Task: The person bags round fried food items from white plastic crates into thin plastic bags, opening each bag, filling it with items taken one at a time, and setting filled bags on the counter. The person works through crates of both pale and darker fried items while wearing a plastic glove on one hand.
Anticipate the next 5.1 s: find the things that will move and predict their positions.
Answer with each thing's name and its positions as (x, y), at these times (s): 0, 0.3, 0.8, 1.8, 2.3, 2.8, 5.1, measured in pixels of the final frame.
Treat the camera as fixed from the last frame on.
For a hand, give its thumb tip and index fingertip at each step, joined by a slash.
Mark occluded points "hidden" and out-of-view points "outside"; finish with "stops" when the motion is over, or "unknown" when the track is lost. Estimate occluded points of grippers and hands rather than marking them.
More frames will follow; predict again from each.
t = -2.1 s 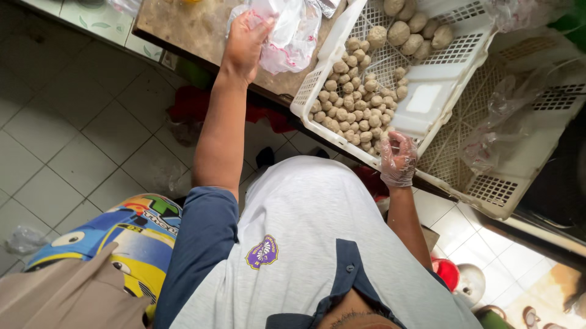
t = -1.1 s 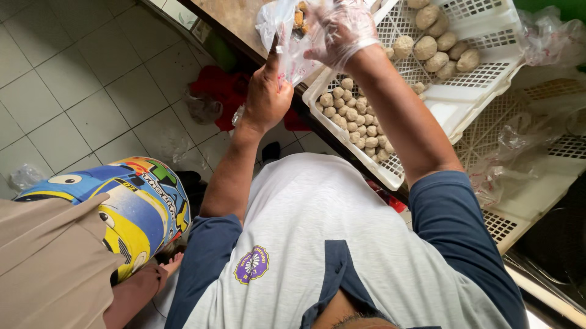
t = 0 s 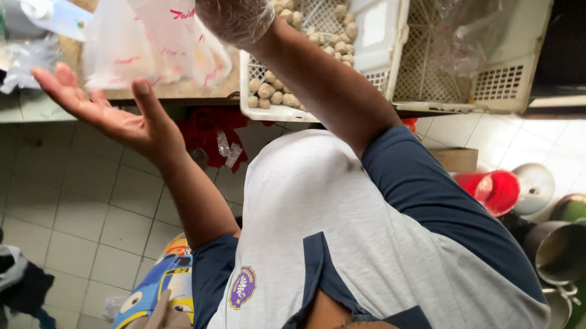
thin plastic bag with red print: (156, 44) (220, 58) (335, 27) (335, 18) (350, 10) outside outside
batch of golden-brown fried pieces: hidden hidden hidden (314, 37) (327, 30) (340, 22) (340, 22)
left hand: (151, 83)/(71, 78) (201, 83)/(204, 49) outside (294, 19)/(294, 16) unknown

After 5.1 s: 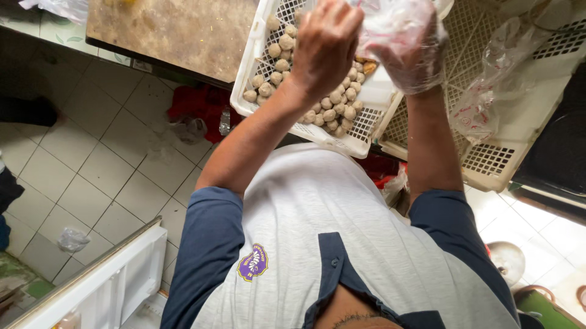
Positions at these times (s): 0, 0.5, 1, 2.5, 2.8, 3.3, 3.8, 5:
thin plastic bag with red print: (386, 26) (393, 14) (386, 45) (215, 73) (214, 69) (218, 69) (217, 72) (229, 59)
right hand: (378, 39)/(394, 12) (438, 9)/(445, 13) (394, 68)/(403, 56) (302, 66)/(302, 52) (316, 87)/(315, 71) (350, 44)/(353, 50) (351, 48)/(352, 43) (351, 31)/(352, 21)

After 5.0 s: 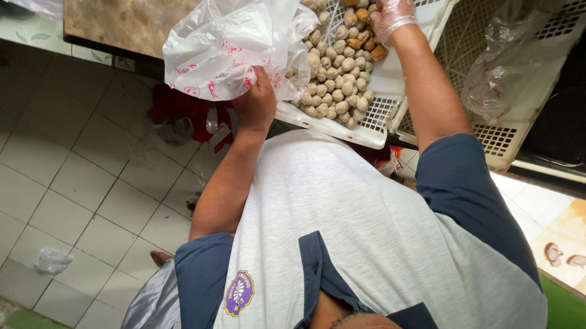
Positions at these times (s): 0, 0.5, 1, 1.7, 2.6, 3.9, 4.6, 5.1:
thin plastic bag with red print: (238, 50) (239, 44) (234, 50) (229, 63) (225, 63) (232, 53) (382, 108) (482, 27)
left hand: (259, 66)/(259, 62) (261, 64)/(259, 57) (257, 66)/(258, 61) (254, 67)/(258, 67) (254, 70)/(260, 75) (255, 76)/(253, 68) (375, 142)/(386, 126) (365, 107)/(364, 96)
right hand: (361, 15)/(360, 4) (356, 4)/outside unknown

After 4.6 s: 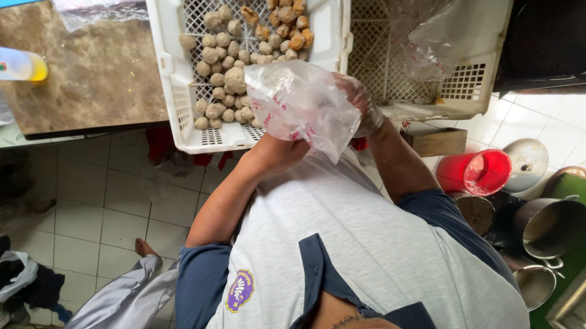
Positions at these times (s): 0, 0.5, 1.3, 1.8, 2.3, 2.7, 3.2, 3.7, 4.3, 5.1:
thin plastic bag with red print: (302, 102) outside (266, 39) (258, 88) (257, 80) (237, 63) (239, 52) (292, 47) (238, 62) (244, 87)
left hand: (311, 137)/(317, 118) (289, 105)/(282, 96) (258, 82)/(238, 61) (214, 66)/(229, 53) (222, 62)/(227, 47) (225, 69)/(220, 48) (212, 77)/(204, 55) (259, 88)/(204, 47) (187, 84)/(178, 73) (229, 88)/(214, 73)
right hand: (325, 98)/(329, 52) outside (279, 31)/(276, 9) (305, 78)/(310, 85) (252, 140)/(270, 107) (235, 127)/(223, 107) (307, 38)/(308, 21) (371, 8)/(355, 15) (297, 32)/(297, 34) (296, 67)/(299, 45)

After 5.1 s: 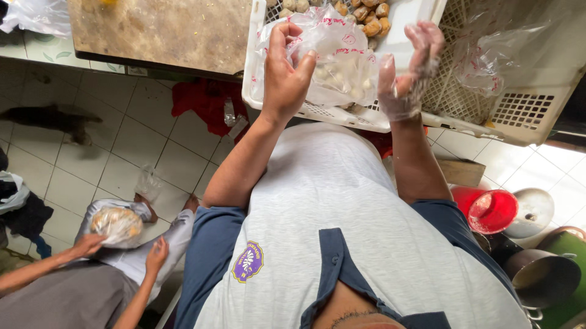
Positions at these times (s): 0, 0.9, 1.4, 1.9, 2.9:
thin plastic bag with red print: (325, 57) (317, 56) (318, 55) (320, 57) (155, 140)
left hand: (309, 54)/(300, 34) (299, 59)/(291, 47) (301, 61)/(292, 46) (303, 74)/(298, 66) (143, 173)/(150, 172)
right hand: (378, 52)/(392, 29) (368, 14)/(364, 13) unknown

